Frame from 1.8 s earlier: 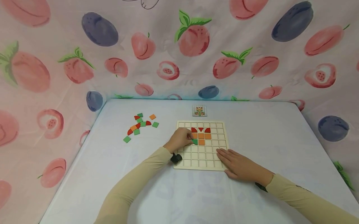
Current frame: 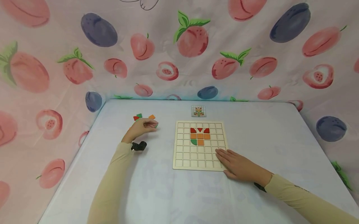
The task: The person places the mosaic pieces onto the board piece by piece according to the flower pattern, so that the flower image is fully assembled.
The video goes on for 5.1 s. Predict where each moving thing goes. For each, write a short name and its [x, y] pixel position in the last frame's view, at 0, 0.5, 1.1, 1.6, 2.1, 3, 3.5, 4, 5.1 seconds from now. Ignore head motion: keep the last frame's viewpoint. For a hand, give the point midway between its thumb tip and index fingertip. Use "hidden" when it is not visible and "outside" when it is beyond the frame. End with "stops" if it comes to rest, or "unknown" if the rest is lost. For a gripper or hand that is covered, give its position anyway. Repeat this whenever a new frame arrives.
green quarter-circle tile: [139, 115] [139, 115] [139, 115] [140, 115] [143, 116] [144, 117] [145, 119] [145, 117] [170, 124]
left hand: [158, 127] [142, 127] [138, 119] [141, 115] [145, 116] [147, 117] [145, 120] [146, 120] [171, 125]

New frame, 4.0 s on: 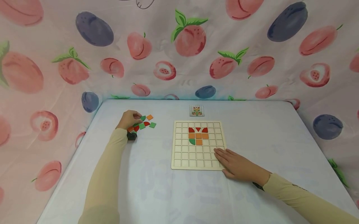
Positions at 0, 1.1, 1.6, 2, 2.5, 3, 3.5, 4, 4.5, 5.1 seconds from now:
green quarter-circle tile: [142, 118] [168, 124] [188, 133] [198, 138] [204, 141] stops
left hand: [143, 120] [169, 125] [188, 135] [198, 140] [204, 142] [206, 142] stops

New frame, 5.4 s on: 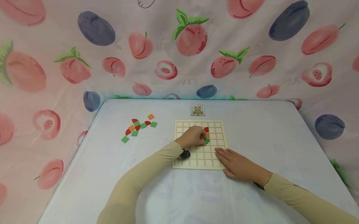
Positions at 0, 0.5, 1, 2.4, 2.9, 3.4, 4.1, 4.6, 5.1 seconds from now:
green square tile: [154, 124] [154, 124] [154, 124] [154, 124] [153, 124] [154, 125] [154, 126] [155, 125] [163, 128]
left hand: [207, 142] [201, 141] [199, 140] [155, 124] [155, 124] [156, 124] [156, 126] [157, 126] [165, 128]

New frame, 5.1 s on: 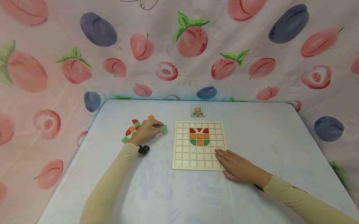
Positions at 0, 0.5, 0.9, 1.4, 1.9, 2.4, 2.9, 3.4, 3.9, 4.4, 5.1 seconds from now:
green square tile: [163, 128] [181, 137] [190, 144] [195, 148] [198, 149] stops
left hand: [165, 129] [182, 138] [191, 145] [196, 149] [200, 150] [200, 150] [199, 149] [199, 149] [186, 140] [163, 126] [150, 124]

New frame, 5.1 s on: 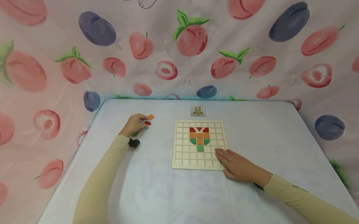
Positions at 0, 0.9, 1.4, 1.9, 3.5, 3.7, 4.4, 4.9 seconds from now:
red quarter-circle tile: [148, 123] [149, 124] [149, 124] [155, 123] [192, 149] stops
left hand: [150, 123] [150, 125] [150, 125] [156, 124] [193, 149] stops

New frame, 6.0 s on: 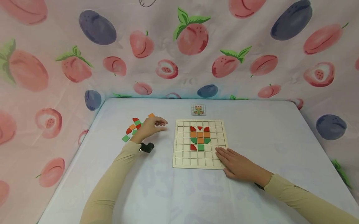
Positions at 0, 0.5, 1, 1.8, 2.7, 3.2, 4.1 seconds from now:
red quarter-circle tile: [137, 123] [138, 123] [138, 123] [146, 129] [151, 133] [152, 135] [157, 137]
left hand: [168, 127] [144, 124] [140, 127] [148, 130] [152, 133] [152, 136] [159, 138]

